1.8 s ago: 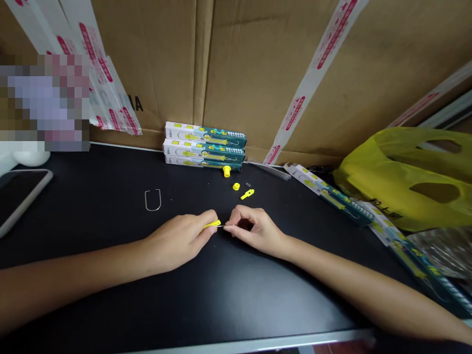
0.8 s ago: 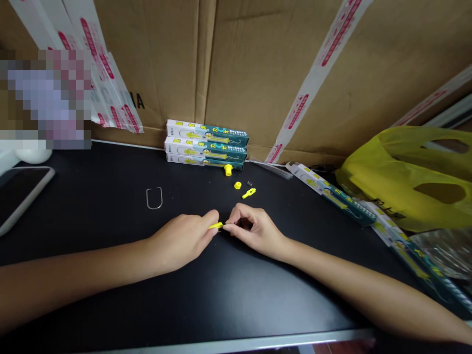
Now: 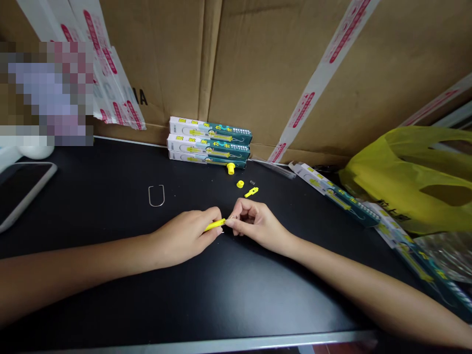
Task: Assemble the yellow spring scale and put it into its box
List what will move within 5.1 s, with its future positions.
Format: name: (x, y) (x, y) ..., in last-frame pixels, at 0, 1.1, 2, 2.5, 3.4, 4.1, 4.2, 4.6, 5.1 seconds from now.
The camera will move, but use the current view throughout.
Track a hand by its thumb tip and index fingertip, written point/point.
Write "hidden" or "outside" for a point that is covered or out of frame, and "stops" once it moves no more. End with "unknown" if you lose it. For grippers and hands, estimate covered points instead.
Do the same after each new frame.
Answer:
yellow plunger rod with spring: (213, 225) (222, 220) (221, 222) (216, 223) (221, 220) (219, 221) (218, 222) (220, 223) (222, 226)
right hand: (224, 226)/(234, 224) (228, 226)/(238, 226) (227, 227)/(237, 230) (226, 224)/(238, 222) (227, 229)/(239, 229) (227, 225)/(240, 224) (228, 226)/(239, 225) (226, 227)/(237, 232) (227, 221)/(236, 233)

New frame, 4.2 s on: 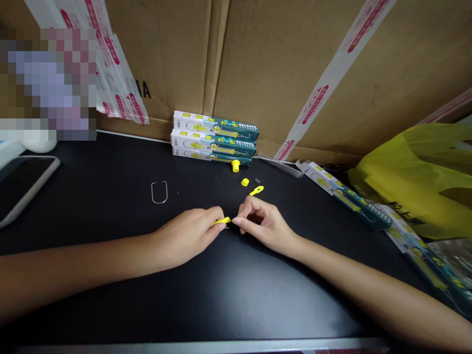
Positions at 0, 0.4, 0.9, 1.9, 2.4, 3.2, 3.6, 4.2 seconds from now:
left hand: (224, 224)/(215, 236) (221, 225)/(213, 235) (226, 226)/(214, 240) (231, 227)/(223, 244) (229, 223)/(225, 231) (231, 224)/(224, 232) (231, 224)/(223, 233) (232, 228)/(223, 236)
right hand: (232, 225)/(243, 224) (230, 226)/(241, 231) (231, 220)/(240, 233) (231, 221)/(236, 232) (230, 217)/(240, 228) (229, 216)/(236, 226) (233, 221)/(242, 223) (234, 229)/(244, 231)

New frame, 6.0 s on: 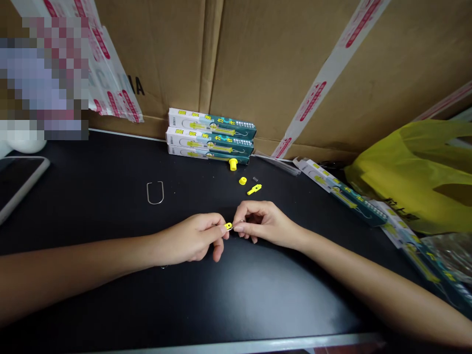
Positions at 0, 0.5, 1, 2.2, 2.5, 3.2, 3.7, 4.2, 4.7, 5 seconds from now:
yellow plunger rod with spring: (227, 226) (226, 226) (223, 225) (228, 198) (218, 201) (211, 199) (217, 222) stops
metal wire hook: (235, 227) (232, 226) hidden (245, 236) (241, 258) (223, 237) (219, 265) (222, 253) stops
left hand: (230, 228)/(224, 239) (226, 230)/(225, 241) (224, 228)/(221, 242) (218, 166)/(217, 169) (230, 198)/(227, 204) (219, 186)/(218, 176) (229, 217)/(226, 194) (226, 213)/(223, 192) (228, 213)/(228, 186) (227, 211)/(226, 185)
right hand: (233, 233)/(237, 230) (229, 231)/(240, 226) (226, 226)/(237, 231) (234, 211)/(240, 222) (220, 234)/(230, 239) (221, 238)/(225, 245) (261, 176)/(258, 185) (254, 182)/(250, 178) (255, 181)/(249, 180) (260, 179)/(252, 174)

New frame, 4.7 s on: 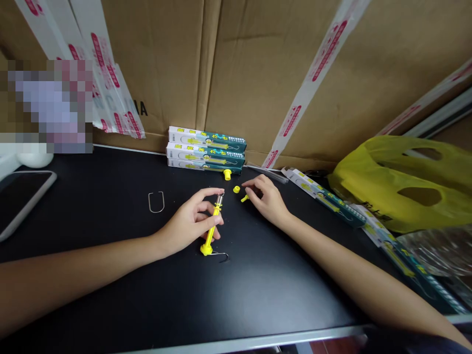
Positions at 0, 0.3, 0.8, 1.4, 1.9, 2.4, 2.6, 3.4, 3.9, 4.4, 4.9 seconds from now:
yellow plunger rod with spring: (212, 227) (212, 227) (210, 228) (214, 219) (215, 220) (213, 223) (222, 216) (185, 257) stops
metal wire hook: (220, 255) (218, 255) (217, 255) (198, 262) (195, 263) stops
flat yellow slotted connector: (245, 198) (245, 198) (250, 201) (237, 207) (236, 211) (238, 217) (236, 217) (232, 216) (235, 222) (234, 228) (230, 215)
left hand: (225, 218)/(224, 194) (224, 216)/(222, 194) (221, 211)/(221, 195) (223, 217)/(223, 213) (223, 221)/(222, 219) (226, 221)/(222, 224) (226, 217)/(220, 226) (225, 221)/(216, 228) stops
right hand: (248, 189)/(243, 189) (252, 188)/(245, 184) (246, 202)/(248, 204) (234, 214)/(234, 206) (231, 218)/(237, 220) (231, 221)/(235, 225) (230, 222)/(234, 226) (229, 221)/(234, 226) (230, 224)/(234, 231) (226, 230)/(232, 235) (227, 220)/(235, 226)

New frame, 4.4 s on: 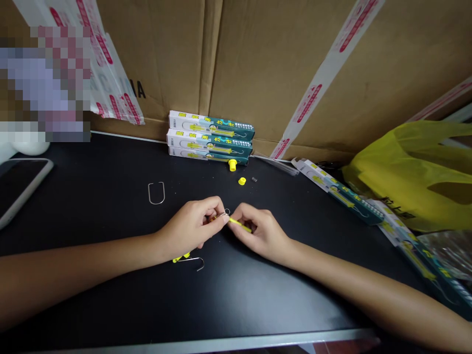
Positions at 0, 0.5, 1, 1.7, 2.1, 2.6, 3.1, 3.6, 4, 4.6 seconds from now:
metal wire hook: (195, 260) (195, 260) (196, 260) (197, 264) (195, 262) (195, 263) (198, 267) (199, 266) (196, 267) (175, 276)
flat yellow slotted connector: (240, 225) (236, 211) (236, 213) (232, 237) (242, 215) (242, 216) (241, 220) (232, 222) (233, 212) (235, 213)
left hand: (228, 218)/(222, 224) (228, 215)/(219, 224) (229, 216)/(220, 224) (228, 215)/(222, 222) (229, 213)/(221, 221) (228, 214)/(222, 221) (227, 217)/(219, 226) (228, 210)/(223, 218) (227, 212)/(222, 225) (231, 219)/(222, 238)
right hand: (230, 225)/(236, 230) (231, 214)/(240, 221) (230, 216)/(239, 223) (224, 236)/(229, 244) (232, 214)/(238, 219) (232, 214)/(238, 220) (232, 219)/(234, 224) (230, 217)/(233, 227) (230, 218)/(241, 221) (239, 211)/(234, 209)

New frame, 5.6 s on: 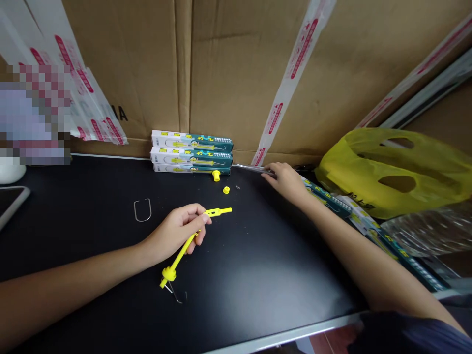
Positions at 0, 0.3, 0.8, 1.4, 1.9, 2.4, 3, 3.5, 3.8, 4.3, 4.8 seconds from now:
yellow plunger rod with spring: (185, 249) (184, 247) (186, 249) (193, 238) (192, 239) (190, 249) (198, 246) (228, 208) (229, 208) (235, 207) (233, 206)
metal wire hook: (176, 295) (182, 293) (183, 295) (169, 287) (170, 285) (166, 294) (170, 284) hidden hidden hidden hidden
flat yellow slotted connector: (218, 211) (212, 205) (216, 206) (221, 213) (222, 210) (229, 206) (240, 207) (265, 176) (263, 178) (270, 174) (271, 175)
clear plastic tube: (260, 170) (262, 166) (244, 188) (236, 195) (232, 200) (234, 202) (245, 201) (270, 171) (269, 171) (275, 168) (275, 169)
left hand: (210, 215)/(207, 225) (206, 211)/(204, 220) (209, 214)/(207, 222) (199, 226)/(209, 219) (199, 227)/(210, 217) (211, 229)/(212, 202) (218, 229)/(213, 198) (218, 223)/(212, 226) (219, 226)/(213, 228) (218, 225)/(215, 236) (218, 228)/(210, 232)
right hand: (264, 174)/(263, 172) (278, 159)/(276, 161) (257, 178)/(257, 177) (253, 178)/(246, 182) (247, 183)/(239, 189) (241, 191)/(230, 196) (219, 228)/(214, 223) (243, 194)/(239, 190) (243, 197)/(239, 193) (249, 192)/(244, 189) (249, 193)/(244, 188)

